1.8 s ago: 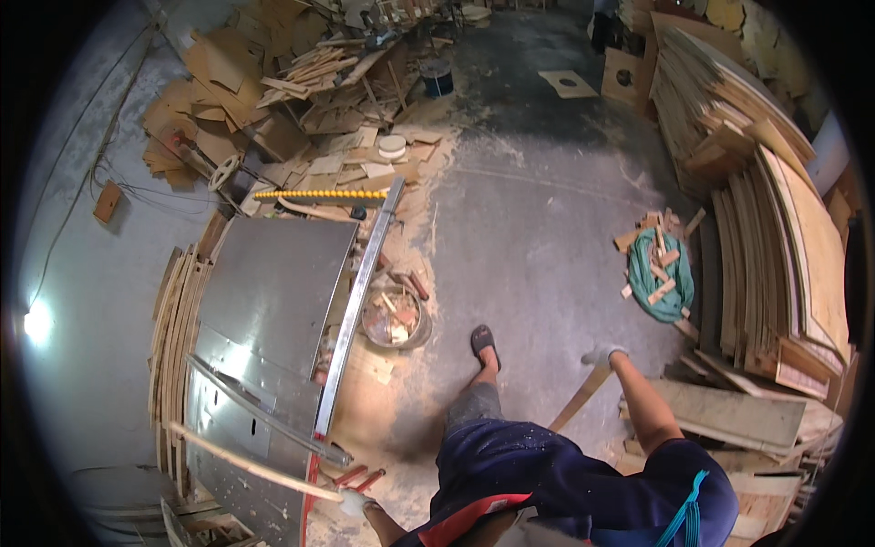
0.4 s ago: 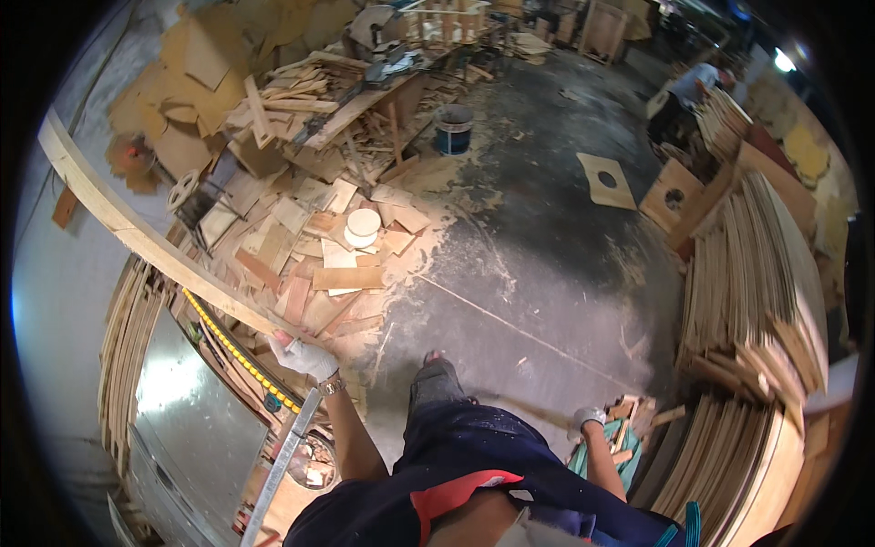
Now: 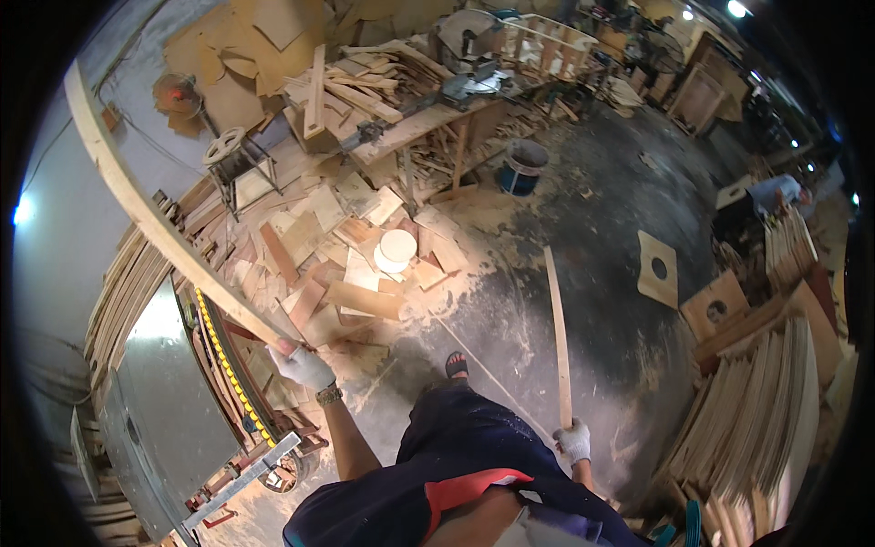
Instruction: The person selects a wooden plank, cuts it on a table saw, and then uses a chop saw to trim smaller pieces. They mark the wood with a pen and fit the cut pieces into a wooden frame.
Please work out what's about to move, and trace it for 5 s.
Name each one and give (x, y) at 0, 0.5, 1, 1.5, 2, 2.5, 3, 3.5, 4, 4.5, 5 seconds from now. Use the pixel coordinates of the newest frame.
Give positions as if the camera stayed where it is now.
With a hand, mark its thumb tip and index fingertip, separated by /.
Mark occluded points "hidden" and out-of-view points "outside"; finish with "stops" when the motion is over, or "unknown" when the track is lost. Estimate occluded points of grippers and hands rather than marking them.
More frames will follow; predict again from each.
long wooden plank: (153, 226) (201, 138) (236, 137) (279, 128) (498, 99) (592, 117) (652, 102) (660, 95) (624, 52) (581, 45) (579, 46)
medium wooden plank: (559, 335) (500, 149) (420, 65) (398, 53) (398, 53) hidden hidden hidden hidden hidden hidden
left hand: (278, 338)/(281, 332) (312, 245)/(310, 251) (404, 239)/(400, 257) (500, 217)/(499, 244) (548, 208)/(542, 221) (568, 201)/(558, 202) (609, 131)/(601, 126) (616, 104)/(613, 98) (593, 57)/(590, 51) (565, 51)/(560, 48) (566, 52)/(561, 53)
right hand: (556, 433)/(563, 426) (549, 281)/(550, 268) (451, 114)/(456, 118) (431, 95)/(423, 104) (565, 76)/(540, 79) (604, 101)/(595, 108) (660, 96)/(644, 93) (665, 94)/(662, 95) (640, 50)/(636, 53) (584, 42)/(582, 44) (581, 41)/(579, 44)

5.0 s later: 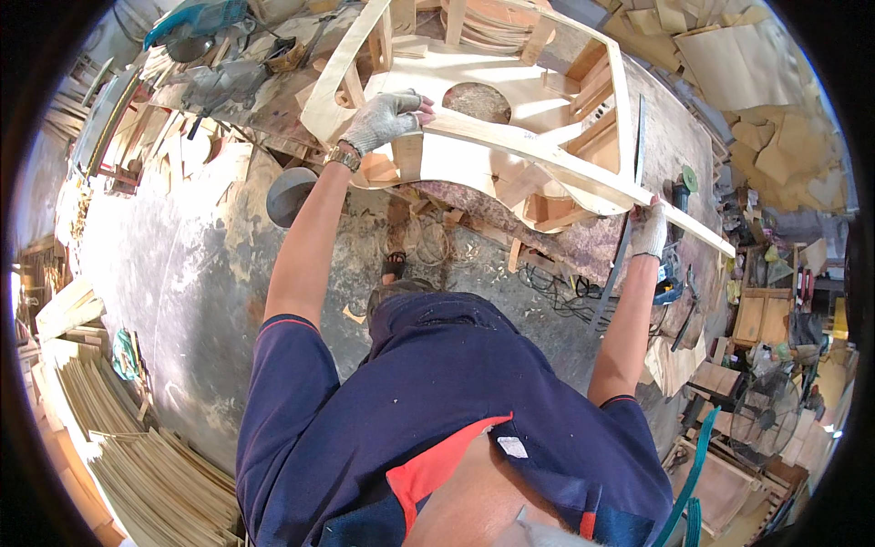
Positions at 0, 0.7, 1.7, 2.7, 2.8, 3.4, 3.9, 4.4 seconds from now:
blue pen: hidden hidden hidden hidden hidden (488, 208) (481, 187) (484, 193)
left hand: (426, 118)/(428, 112) (431, 120)/(434, 111) (427, 128)/(432, 114) (500, 171)/(485, 133) (501, 172)/(487, 134) (483, 170)/(483, 153) (484, 168)/(471, 157) (491, 169)/(476, 153)
right hand: (656, 193)/(649, 195) (662, 194)/(653, 196) (730, 205)/(738, 207) (674, 367)/(679, 330) (688, 364)/(693, 327) (491, 178)/(479, 192) (475, 194)/(485, 199) (481, 198)/(488, 209)

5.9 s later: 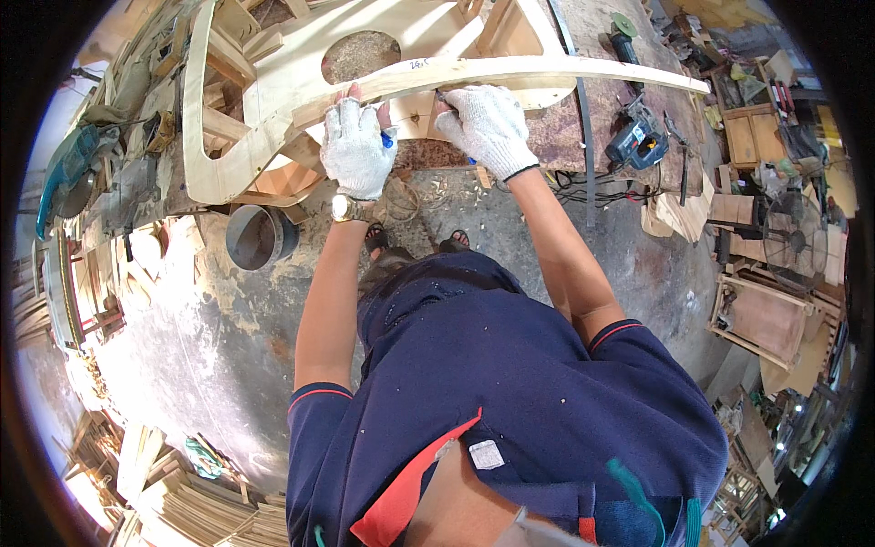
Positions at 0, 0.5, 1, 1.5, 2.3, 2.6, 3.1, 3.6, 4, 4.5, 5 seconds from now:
long wooden plank: (509, 67) (523, 67) (507, 87) (379, 218) (176, 305) (153, 277) (160, 176) (149, 168) (132, 183) stops
blue pen: (448, 107) (486, 168) (516, 193) (400, 232) (180, 269) (171, 230) (168, 212) (143, 264) (101, 246) (120, 242) (123, 238)
left hand: (382, 112)/(369, 109) (381, 96)/(365, 77) (373, 208)/(357, 207) (308, 372)/(317, 369) (190, 428)/(201, 426) (141, 381)/(142, 380) (111, 230)/(113, 227) (120, 202)/(118, 193) (114, 228)/(115, 224) (128, 248)/(128, 242) (125, 246)/(121, 233)
right hand: (442, 112)/(453, 106) (480, 147)/(480, 150) (502, 189)/(499, 206) (395, 202)/(387, 220) (168, 271)/(178, 276) (166, 230)/(171, 238) (162, 213)/(168, 214) (141, 268)/(145, 265) (101, 255)/(104, 249) (114, 263)/(119, 259) (121, 247)/(128, 255)

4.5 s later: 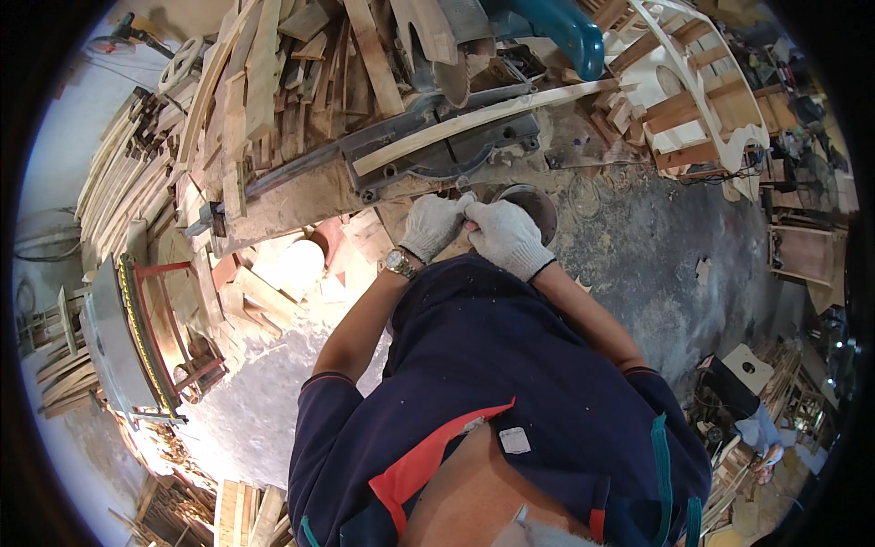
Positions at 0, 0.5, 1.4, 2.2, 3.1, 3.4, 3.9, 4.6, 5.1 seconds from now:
long wooden plank: (481, 116) (481, 116) (452, 122) (439, 126) (439, 127) (440, 128) (440, 130) (441, 131) (485, 115)
blue pen: (462, 200) (508, 187) (568, 53) (572, 152) (572, 159) (571, 161) (570, 177) (566, 189) (585, 141)
chop saw with teal handle: (479, 30) (479, 30) (478, 70) (488, 103) (490, 109) (489, 111) (492, 119) (497, 129) (492, 101)
left hand: (466, 212)/(464, 204) (465, 207)/(463, 186) (402, 145)/(391, 140) (398, 150)/(390, 145) (395, 155)/(389, 147) (395, 156)/(389, 147) (395, 159)/(390, 150) (394, 160)/(389, 152) (402, 156)/(392, 148)
right hand: (472, 229)/(477, 223) (518, 200)/(520, 214) (543, 90)/(552, 89) (536, 166)/(541, 166) (535, 174)/(539, 167) (534, 175)/(537, 168) (531, 181)/(537, 172) (525, 193)/(532, 181) (545, 160)/(546, 147)

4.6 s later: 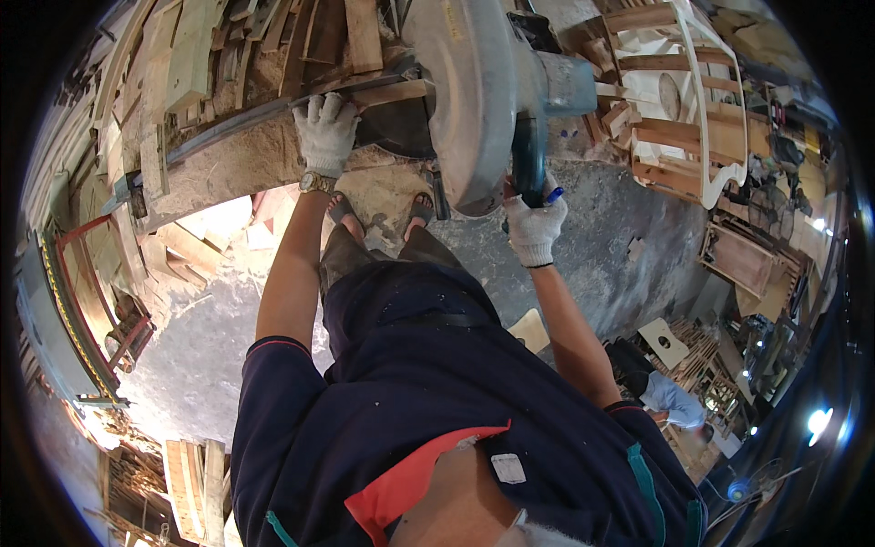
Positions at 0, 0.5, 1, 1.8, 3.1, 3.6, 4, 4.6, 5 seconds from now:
long wooden plank: (417, 89) (477, 82) (536, 81) stops
short wooden piece: hidden (391, 91) (355, 141) (605, 294) hidden (696, 158) (698, 160) stops
blue pen: (552, 197) (599, 168) (699, 72) (618, 306) (699, 182) (705, 170) (708, 170) stops
chop saw with teal handle: (489, 107) (502, 83) (548, 4) stops
left hand: (353, 117)/(350, 107) (365, 113)/(354, 103) (343, 173)/(329, 157) (594, 299)/(604, 284) (692, 143)/(685, 138) (697, 148)/(687, 144) (704, 154)/(689, 132) (702, 170)/(695, 141) (704, 170)/(697, 150)
right hand: (507, 190)/(517, 177) (548, 174)/(552, 158) (673, 84)/(631, 80) (619, 301)/(612, 296) (700, 181)/(691, 177) (707, 163)/(699, 164) (709, 164)/(701, 166) stops

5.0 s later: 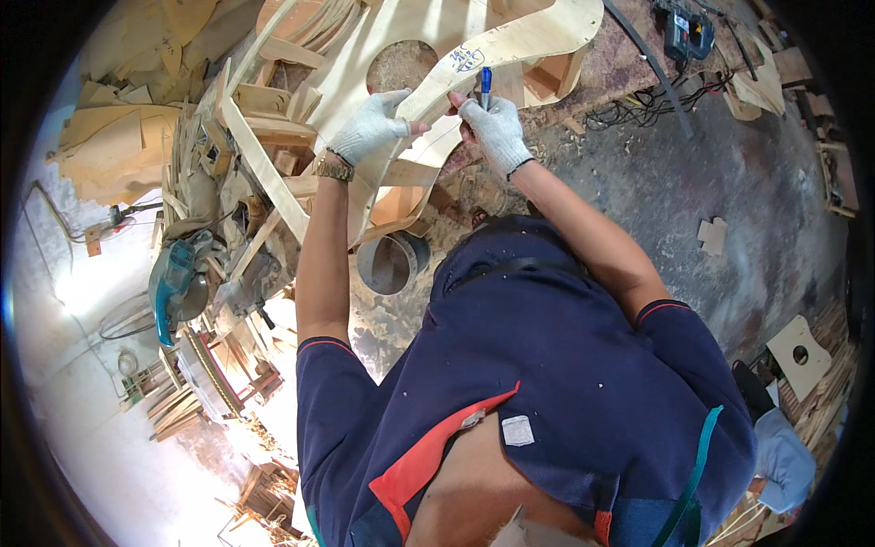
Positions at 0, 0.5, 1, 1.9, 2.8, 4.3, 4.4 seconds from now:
short wooden piece: (435, 115) (435, 113) (434, 110) (436, 110) (408, 74) (277, 325) (273, 319)
blue pen: (485, 90) (502, 94) (500, 88) (498, 82) (519, 111) (399, 352) (395, 353)
left hand: (427, 129)/(425, 104) (423, 131)/(421, 108) (421, 130)/(421, 108) (428, 104)/(419, 124) (411, 80)/(400, 74) (270, 318)/(277, 316) (264, 314)/(270, 312)
right hand: (453, 95)/(455, 115) (462, 93)/(462, 108) (462, 88)/(461, 104) (462, 88)/(467, 102) (489, 116)/(500, 118) (387, 339)/(385, 326) (383, 339)/(382, 326)

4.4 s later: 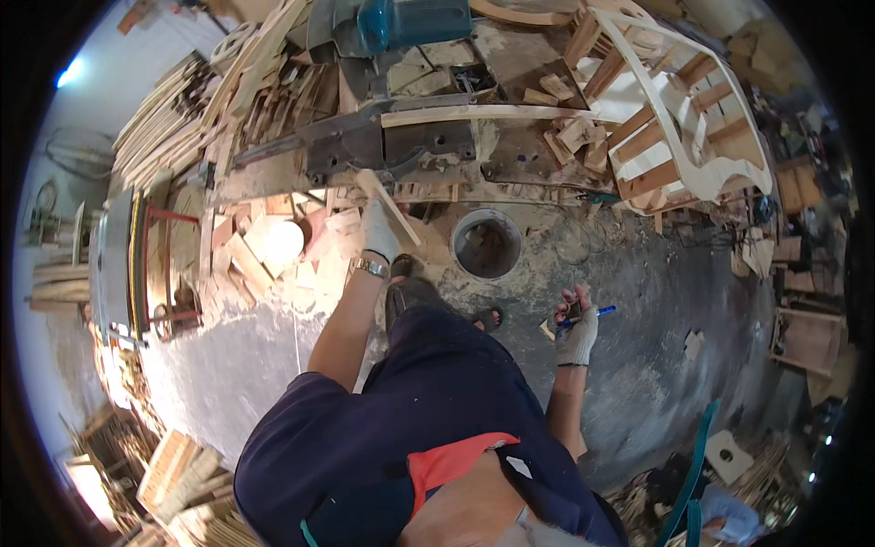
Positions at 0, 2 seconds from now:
blue pen: (588, 316) (488, 286)
left hand: (382, 193)/(393, 197) (421, 121)/(430, 122)
right hand: (587, 296)/(577, 285) (480, 273)/(469, 265)

